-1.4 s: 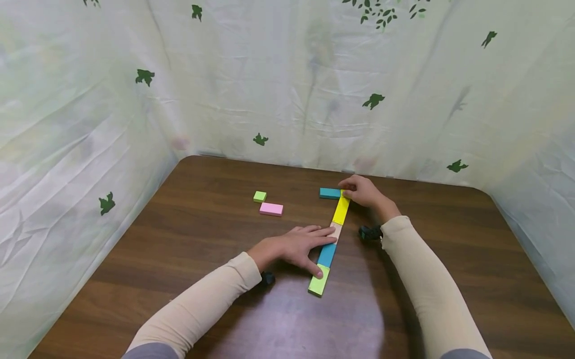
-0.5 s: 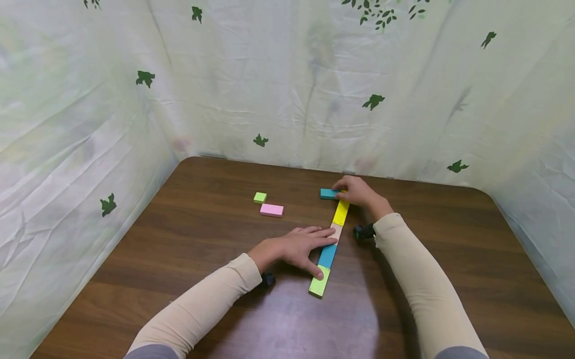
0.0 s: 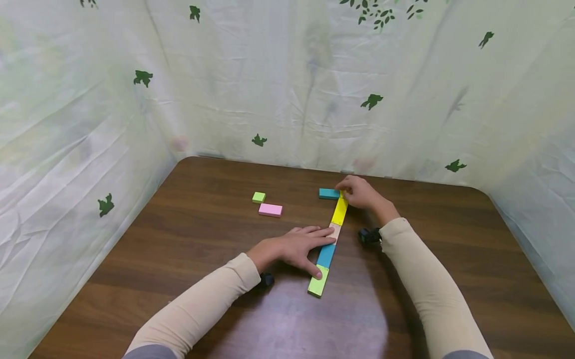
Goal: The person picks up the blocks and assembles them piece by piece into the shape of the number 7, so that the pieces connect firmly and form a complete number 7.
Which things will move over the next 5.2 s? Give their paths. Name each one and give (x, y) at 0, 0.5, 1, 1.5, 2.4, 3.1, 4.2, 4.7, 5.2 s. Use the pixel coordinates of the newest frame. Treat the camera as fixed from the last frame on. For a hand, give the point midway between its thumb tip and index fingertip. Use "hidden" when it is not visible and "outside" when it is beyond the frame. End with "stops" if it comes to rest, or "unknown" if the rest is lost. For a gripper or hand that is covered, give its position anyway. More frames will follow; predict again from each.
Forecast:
pink rectangular block: (270, 209) (270, 209) (270, 209) (270, 209) (272, 211) (276, 215) (293, 204) (299, 198) (305, 196)

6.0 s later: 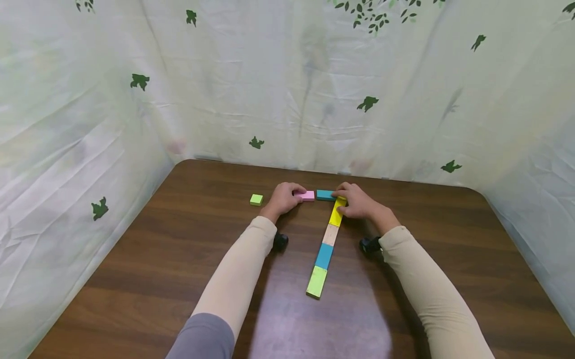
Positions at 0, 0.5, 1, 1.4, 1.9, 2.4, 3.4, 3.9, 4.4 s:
left hand: (296, 195) (299, 193) (299, 193) (299, 193) (299, 192) (297, 190) (252, 196) stops

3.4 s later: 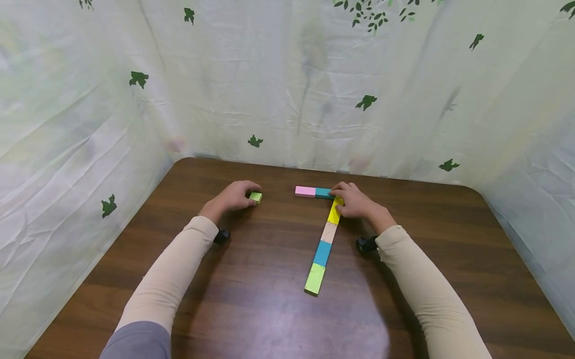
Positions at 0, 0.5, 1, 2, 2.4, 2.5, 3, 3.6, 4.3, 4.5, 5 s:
small green square block: (255, 197) (255, 198) (256, 196) (279, 191) (285, 192) (285, 192) (287, 191) stops
left hand: (251, 195) (249, 197) (249, 196) (271, 192) (277, 191) (278, 191) stops

